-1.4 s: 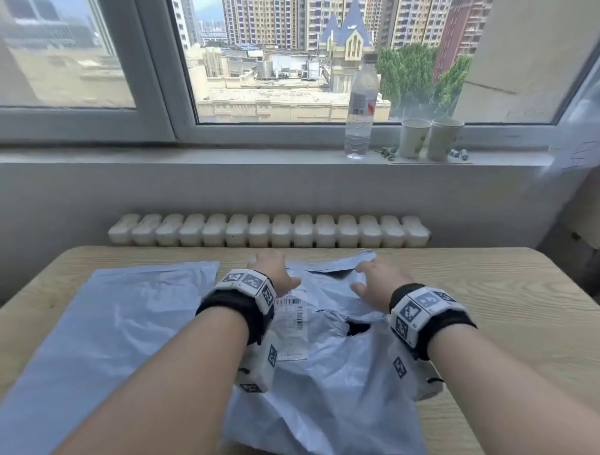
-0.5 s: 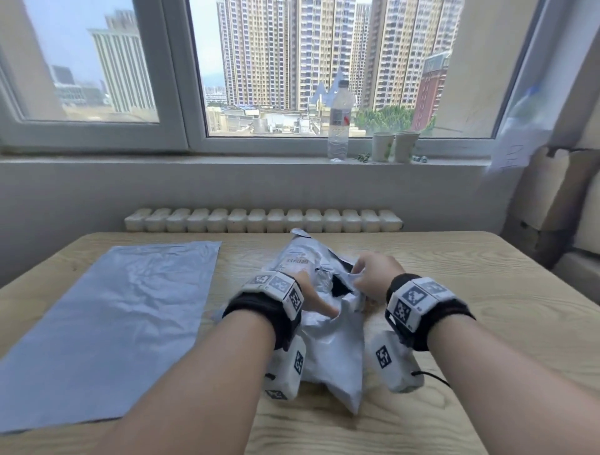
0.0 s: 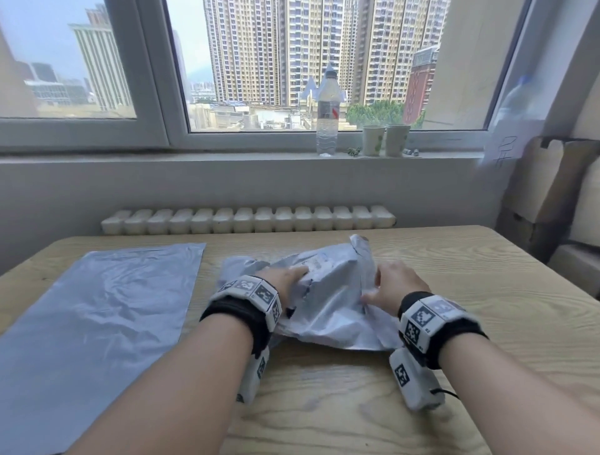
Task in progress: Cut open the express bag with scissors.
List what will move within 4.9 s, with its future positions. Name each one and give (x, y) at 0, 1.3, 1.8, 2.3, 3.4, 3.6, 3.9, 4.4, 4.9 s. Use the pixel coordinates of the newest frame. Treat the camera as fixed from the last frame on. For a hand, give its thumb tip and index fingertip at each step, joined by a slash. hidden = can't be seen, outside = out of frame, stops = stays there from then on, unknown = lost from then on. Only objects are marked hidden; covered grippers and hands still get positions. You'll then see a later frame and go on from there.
torn gray express bag with label: (314, 298) (294, 301) stops
black-handled scissors: hidden hidden (453, 338) (441, 345) (367, 331) (367, 326) (366, 328) (387, 305) (403, 309)
left hand: (286, 300)/(303, 271) (338, 318)/(346, 320) (350, 332)/(363, 332) (349, 335)/(363, 336) (341, 361)/(339, 380) (339, 359)/(336, 380) (344, 358)/(343, 377) (353, 350)/(355, 375) (381, 324)/(382, 334)
right hand: (359, 295)/(373, 287) (435, 329)/(424, 328) (455, 343)/(448, 342) (441, 356)/(456, 353) (362, 341)/(374, 340) (367, 335)/(378, 334) (366, 340)/(383, 342) (375, 324)/(385, 333) (392, 335)/(399, 342)

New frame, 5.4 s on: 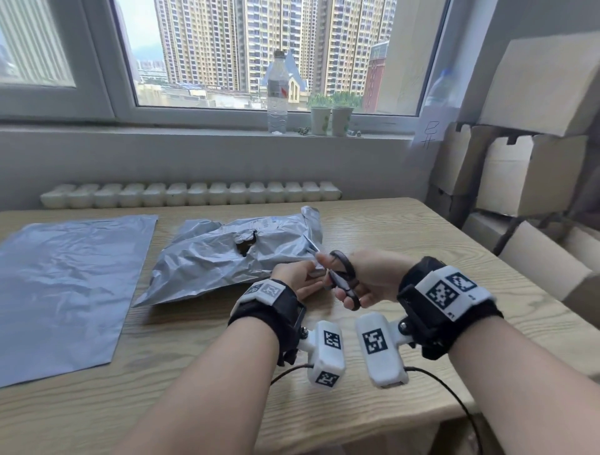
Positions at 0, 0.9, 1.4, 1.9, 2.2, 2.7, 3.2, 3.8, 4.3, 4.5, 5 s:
black-handled scissors: (333, 268) (349, 291) (341, 288) (338, 283) (342, 284) (335, 281) (330, 277) (332, 277) (324, 274) (330, 281) (341, 270)
left hand: (317, 268)/(321, 266) (315, 265)/(319, 269) (317, 273)/(319, 271) (312, 272)/(319, 268) (320, 265)/(323, 265) (317, 267)/(320, 269) (316, 266)/(319, 267) (319, 273)/(323, 274) (322, 279)/(321, 275) (319, 284)/(323, 287) (324, 262)/(315, 249)
right hand: (315, 255)/(327, 283) (325, 285)/(348, 310) (320, 284)/(340, 307) (321, 286)/(337, 304) (323, 285)/(342, 306) (320, 284)/(336, 300) (320, 279)/(332, 301) (315, 282)/(332, 299) (306, 275)/(323, 296) (320, 279)/(329, 294) (339, 274)/(338, 287)

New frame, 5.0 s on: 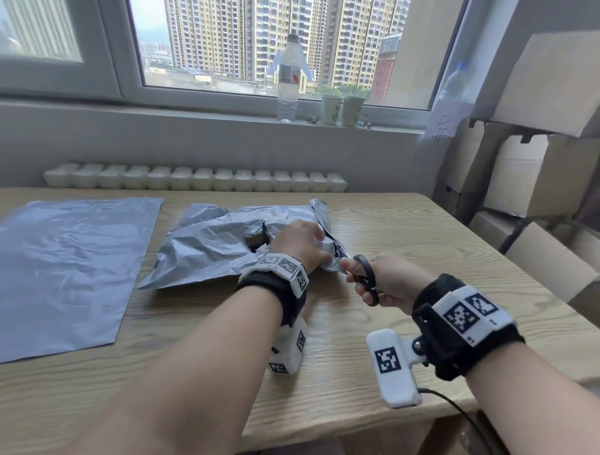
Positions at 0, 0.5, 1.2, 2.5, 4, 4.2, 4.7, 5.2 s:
black-handled scissors: (351, 261) (347, 263) (345, 259) (345, 264) (349, 251) (348, 248) (341, 257) (337, 251)
left hand: (332, 252)/(323, 239) (326, 247)/(325, 244) (323, 250)/(323, 249) (328, 243)/(324, 245) (323, 250)/(313, 250) (329, 236)/(309, 231) (315, 234)/(314, 235) (317, 232)/(319, 234)
right hand: (348, 265)/(348, 278) (330, 266)/(347, 284) (331, 264)/(344, 278) (328, 265)/(348, 287) (339, 253)/(345, 272) (338, 249)/(346, 270) (326, 250)/(338, 280) (322, 247)/(335, 266)

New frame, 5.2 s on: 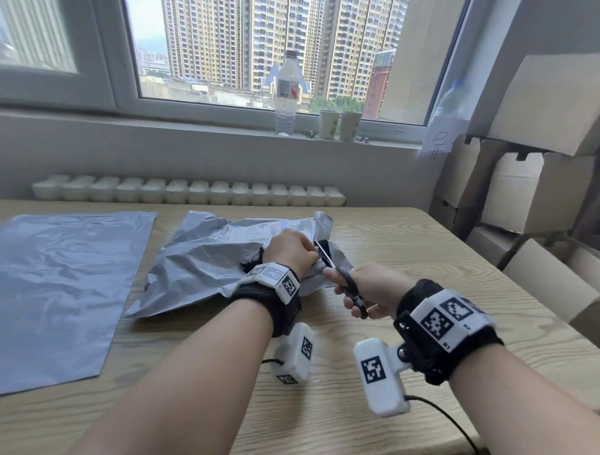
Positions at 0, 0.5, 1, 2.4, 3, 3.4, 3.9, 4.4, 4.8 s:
black-handled scissors: (338, 274) (344, 275) (339, 273) (336, 263) (332, 267) (330, 262) (332, 264) (330, 264) (338, 260)
left hand: (317, 252)/(319, 254) (318, 249)/(315, 252) (313, 247)/(314, 250) (317, 243)/(312, 232) (311, 235)/(316, 236) (314, 241)/(317, 244) (316, 244)/(315, 246) (303, 245)/(310, 243) (308, 235)/(316, 242)
right hand: (323, 270)/(336, 290) (328, 272)/(335, 293) (323, 263)/(334, 290) (323, 261)/(327, 283) (316, 254)/(322, 282) (314, 252)/(318, 275) (318, 257)/(324, 279) (316, 260)/(319, 274) (325, 255)/(328, 276)

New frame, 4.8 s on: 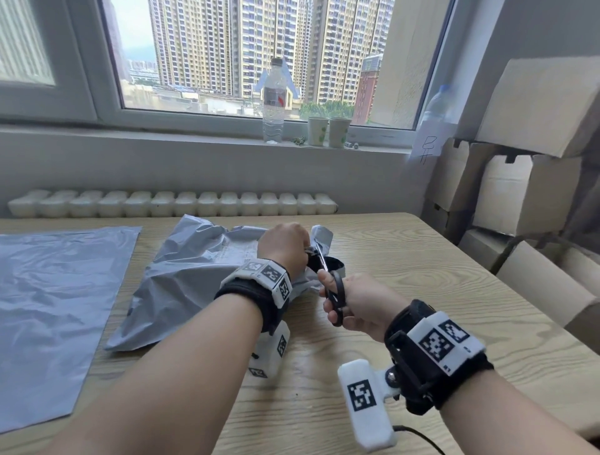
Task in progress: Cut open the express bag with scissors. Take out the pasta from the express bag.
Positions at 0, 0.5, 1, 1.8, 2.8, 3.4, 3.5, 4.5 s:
black-handled scissors: (328, 276) (320, 271) (331, 275) (326, 264) (373, 268) (389, 280) (391, 284) hidden
left hand: (297, 248)/(306, 254) (302, 258)/(305, 264) (311, 257)/(306, 241) (302, 248)/(305, 244) (286, 249)/(285, 258) (295, 256)/(293, 258) (295, 257)/(292, 258) (288, 255)/(284, 248)
right hand: (314, 270)/(319, 293) (308, 260)/(310, 293) (322, 272)/(324, 292) (314, 260)/(322, 281) (364, 276)/(374, 276) (381, 287)/(391, 287) (387, 290)/(394, 289) (309, 264)/(302, 255)

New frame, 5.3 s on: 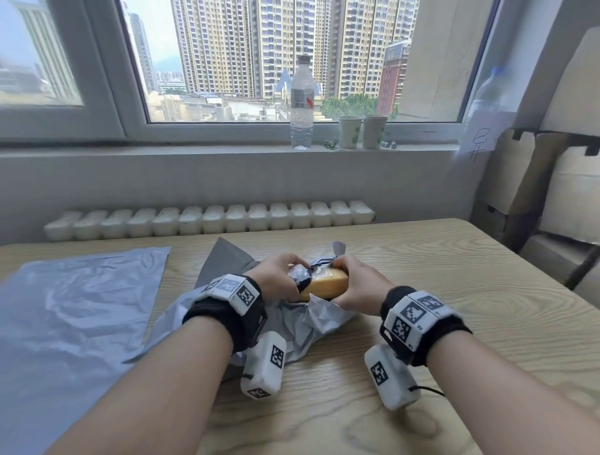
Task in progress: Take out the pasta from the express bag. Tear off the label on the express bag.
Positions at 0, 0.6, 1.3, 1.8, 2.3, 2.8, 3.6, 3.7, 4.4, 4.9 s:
torn gray express bag with label: (253, 305) (273, 309) (269, 309) (278, 300) (280, 300) (284, 299) (275, 316) (274, 317) (299, 312) (303, 350)
clear packet of yellow pasta: (323, 283) (338, 278) (364, 303) (392, 255) (415, 286) (399, 284) stops
left hand: (296, 296)/(311, 269) (308, 315)/(292, 263) (270, 336)/(278, 288) (264, 327)/(266, 299) (262, 324)/(253, 317) (252, 283)/(250, 296) (254, 267)/(252, 242) (253, 284)/(250, 248) (253, 281)/(239, 258) (228, 336)/(236, 335)
right hand: (330, 302)/(331, 261) (361, 285)/(357, 250) (354, 306)/(338, 278) (434, 255)/(425, 238) (418, 281)/(421, 285) (363, 242)/(375, 284) (320, 265)/(333, 254) (308, 277)/(328, 256) (337, 232)/(322, 214) (296, 359)/(279, 301)

